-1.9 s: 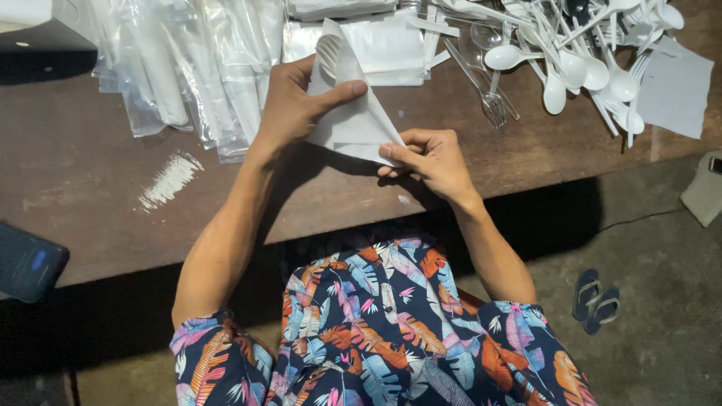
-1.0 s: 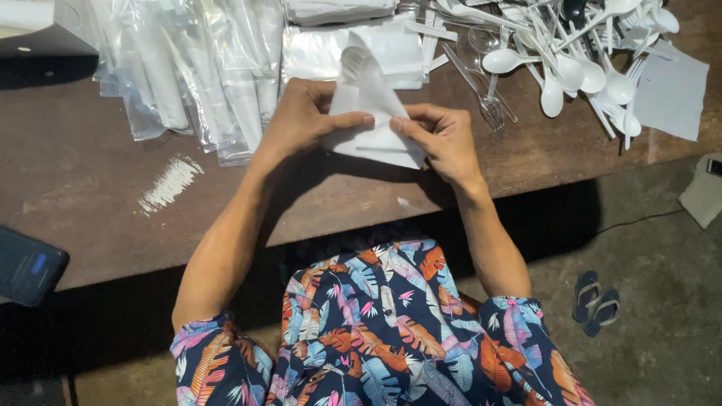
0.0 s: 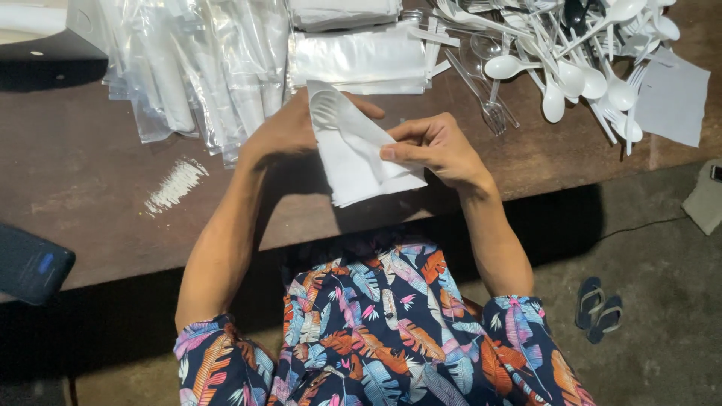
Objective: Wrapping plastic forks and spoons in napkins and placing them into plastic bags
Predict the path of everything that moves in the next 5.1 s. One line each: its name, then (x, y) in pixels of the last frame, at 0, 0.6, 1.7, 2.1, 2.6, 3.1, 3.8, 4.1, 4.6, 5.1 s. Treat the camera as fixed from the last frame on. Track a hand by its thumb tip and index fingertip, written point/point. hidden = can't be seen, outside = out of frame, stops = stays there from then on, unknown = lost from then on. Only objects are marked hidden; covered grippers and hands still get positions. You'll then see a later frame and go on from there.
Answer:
white plastic fork and spoon in a napkin: (359, 147) (372, 106) (363, 111) (380, 119) (369, 110) (373, 101) (370, 86) (357, 79) (360, 91) (359, 88)
left hand: (354, 144)/(370, 110) (345, 145)/(365, 104) (367, 90)/(364, 95) (350, 113)/(337, 41) (378, 121)/(374, 92) (370, 95)/(357, 97) (366, 82)/(366, 83) (348, 65)/(348, 72) (356, 81)/(361, 84) (359, 79)/(350, 65)
right hand: (384, 152)/(381, 137) (393, 123)/(393, 110) (391, 120)/(391, 106) (420, 123)/(417, 111) (406, 128)/(399, 118) (399, 124)/(393, 123) (390, 120)/(382, 122) (400, 138)/(391, 133) (373, 92)/(368, 81) (380, 88)/(386, 76)

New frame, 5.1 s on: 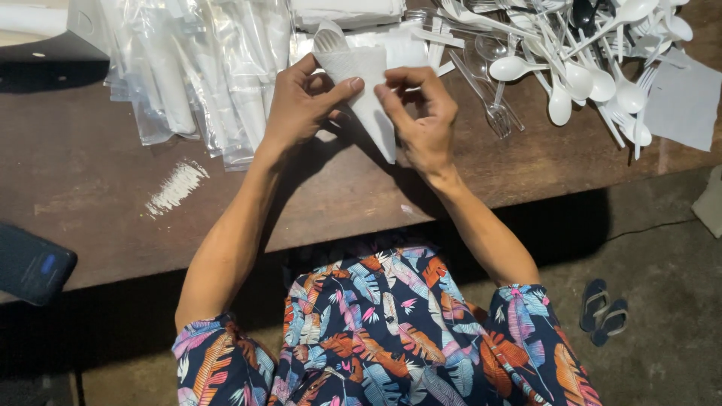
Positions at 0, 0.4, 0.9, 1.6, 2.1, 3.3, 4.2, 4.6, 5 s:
white plastic fork and spoon in a napkin: (361, 90) (357, 92) (365, 93) (364, 87) (368, 87) (352, 78) (353, 74) (350, 81) (380, 46)
left hand: (360, 82)/(352, 67) (363, 84)/(356, 68) (368, 80)/(358, 63) (368, 67)/(363, 73) (379, 72)/(365, 68) (351, 54)/(363, 58) (350, 61)/(350, 58) (347, 61)/(344, 58) (359, 35)/(354, 35)
right hand: (383, 90)/(388, 79) (368, 101)/(367, 84) (370, 108)/(371, 87) (365, 111)/(361, 96) (367, 108)/(363, 102) (366, 128)/(359, 118) (361, 95)/(360, 83) (357, 104)/(352, 107) (373, 54)/(375, 62)

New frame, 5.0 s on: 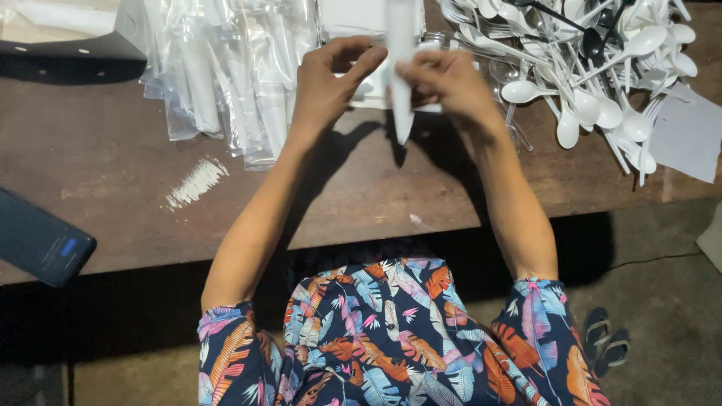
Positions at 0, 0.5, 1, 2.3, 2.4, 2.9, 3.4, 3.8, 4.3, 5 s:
white plastic fork and spoon in a napkin: (400, 62) (451, 23) (455, 23) (472, 15) (473, 16) (458, 23) (428, 45) (423, 53) (398, 78) (378, 88)
clear plastic bag: hidden (372, 73) (396, 74) (376, 97) (379, 97) (376, 98) (377, 95) (373, 96) (380, 88) (372, 85)
left hand: (383, 51)/(377, 50) (415, 92)/(414, 88) (397, 59)/(386, 56) (390, 87)/(392, 74) (393, 95)/(394, 80) (394, 90)/(393, 61) (395, 81)/(395, 59) (389, 87)/(391, 65) (388, 82)/(387, 51) (398, 69)/(389, 41)
right hand: (394, 69)/(395, 76) (446, 28)/(436, 42) (453, 25)/(442, 32) (478, 19)/(472, 17) (480, 19)/(476, 21) (449, 34)/(452, 32) (418, 64)/(425, 48) (462, 28)/(456, 19) (441, 45)/(443, 26) (427, 47)/(430, 40)

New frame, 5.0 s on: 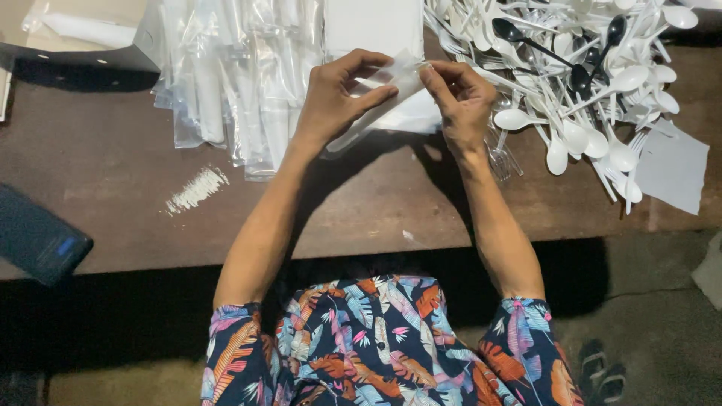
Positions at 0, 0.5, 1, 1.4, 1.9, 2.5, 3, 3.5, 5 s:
white plastic fork and spoon in a napkin: (378, 107) (377, 103) (373, 101) (382, 88) (406, 61) (407, 69) (411, 76) (389, 57) (394, 62)
clear plastic bag: (372, 104) (373, 99) (371, 97) (379, 86) (400, 49) (406, 59) (412, 68) (391, 51) (396, 53)
left hand: (396, 90)/(390, 64) (396, 87)/(391, 65) (391, 80)/(387, 68) (371, 102)/(364, 69) (335, 38)/(315, 17) (382, 68)/(380, 64) (389, 74)/(383, 71) (364, 53)/(356, 53) (370, 62)/(365, 58)
right hand: (425, 72)/(428, 66) (420, 81)/(417, 85) (400, 91)/(403, 93) (435, 72)/(434, 71) (470, 50)/(467, 55) (467, 53)/(485, 44) (479, 49)/(473, 61) (468, 86)/(458, 74) (498, 50)/(506, 47)

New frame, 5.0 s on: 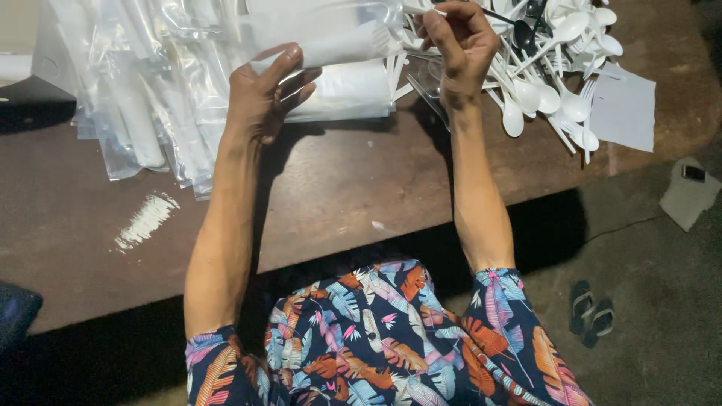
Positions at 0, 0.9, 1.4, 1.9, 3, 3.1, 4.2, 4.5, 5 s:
white plastic fork and spoon in a napkin: (325, 47) (355, 68) (364, 67) (366, 62) (365, 48) (362, 54) (360, 89) (364, 92) (307, 52)
clear plastic bag: (325, 37) (353, 64) (363, 61) (366, 57) (361, 46) (358, 52) (357, 85) (361, 87) (306, 49)
left hand: (297, 52)/(295, 48) (330, 72)/(333, 75) (335, 75)/(341, 74) (336, 75)/(340, 71) (348, 87)/(326, 42) (348, 89)/(330, 46) (366, 103)/(368, 95) (368, 107)/(368, 100) (318, 57)/(320, 52)
right hand: (428, 18)/(437, 13) (405, 50)/(398, 39) (424, 35)/(407, 22) (436, 31)/(408, 13) (369, 30)/outside (363, 39)/outside (354, 45)/(356, 17) outside (329, 104)/(330, 104)

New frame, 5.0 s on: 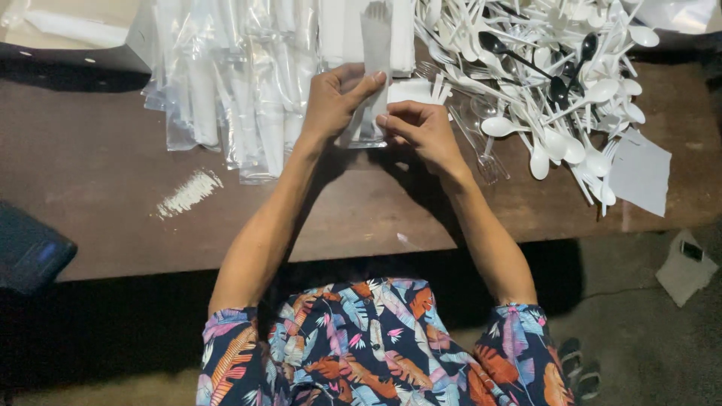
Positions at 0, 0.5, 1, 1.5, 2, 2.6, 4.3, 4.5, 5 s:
white plastic fork and spoon in a napkin: (371, 70) (325, 40) (239, 3) hidden hidden hidden hidden hidden hidden
clear plastic bag: (371, 68) (323, 40) (239, 3) hidden hidden hidden hidden hidden hidden
flat white square napkin: hidden hidden (358, 26) (358, 26) (360, 40) (358, 39) (375, 180) (378, 182) (388, 175)
left hand: (383, 76)/(382, 73) (309, 80)/(302, 79) (213, 28)/(212, 30) (225, 12)/(215, 13) (303, 59)/(301, 50) (311, 72)/(309, 53) (341, 91)/(339, 79) (372, 174)/(376, 145) (378, 191)/(379, 149)
right hand: (379, 119)/(380, 119) (334, 60)/(337, 60) (250, 14)/(257, 18) (363, 71)/(359, 27) (382, 56)/(375, 50) (381, 36)/(387, 38) (389, 238)/(382, 199) (398, 197)/(398, 159) (404, 182)/(407, 148)

